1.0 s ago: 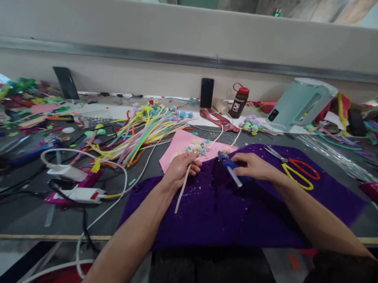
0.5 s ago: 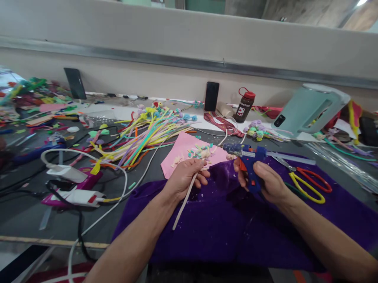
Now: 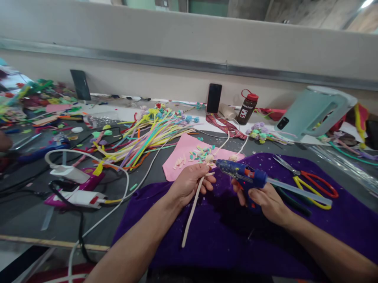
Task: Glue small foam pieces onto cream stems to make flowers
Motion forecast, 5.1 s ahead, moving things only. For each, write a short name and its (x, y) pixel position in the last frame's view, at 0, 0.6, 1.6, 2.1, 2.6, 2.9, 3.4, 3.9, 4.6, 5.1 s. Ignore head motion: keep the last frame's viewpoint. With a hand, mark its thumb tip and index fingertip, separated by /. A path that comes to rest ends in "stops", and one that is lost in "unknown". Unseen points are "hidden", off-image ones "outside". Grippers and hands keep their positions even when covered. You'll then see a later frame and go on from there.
blue hot glue gun: (246, 176) (242, 176) (241, 177) (239, 179) (239, 179) (238, 179) (248, 174) (224, 174) (226, 181) (220, 178)
cream pipe-cleaner stem: (194, 204) (196, 207) (195, 206) (195, 206) (195, 206) (194, 205) (193, 203) (190, 200) (189, 197) (190, 200)
left hand: (211, 168)/(213, 171) (212, 168)/(212, 173) (211, 167)/(211, 174) (211, 167)/(211, 174) (211, 167)/(210, 174) (211, 166)/(210, 174) (208, 165)/(207, 170) (205, 163)/(204, 167) (202, 161)/(203, 166) (205, 163)/(205, 168)
right hand: (247, 190)/(244, 206) (244, 188)/(240, 200) (242, 190)/(240, 199) (241, 192)/(242, 203) (241, 192)/(243, 203) (240, 192)/(243, 204) (244, 189)/(242, 188) (228, 182)/(232, 176) (231, 190)/(235, 185) (226, 187)/(231, 178)

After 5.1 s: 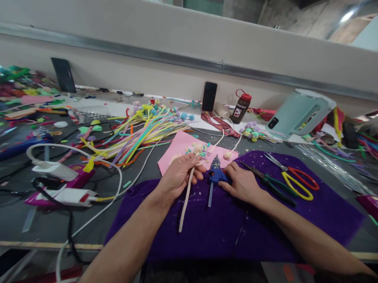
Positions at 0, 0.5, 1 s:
left hand: (202, 159)/(201, 164) (210, 163)/(209, 170) (211, 170)/(212, 175)
right hand: (221, 182)/(226, 174) (212, 172)/(207, 168) (223, 157)/(222, 159)

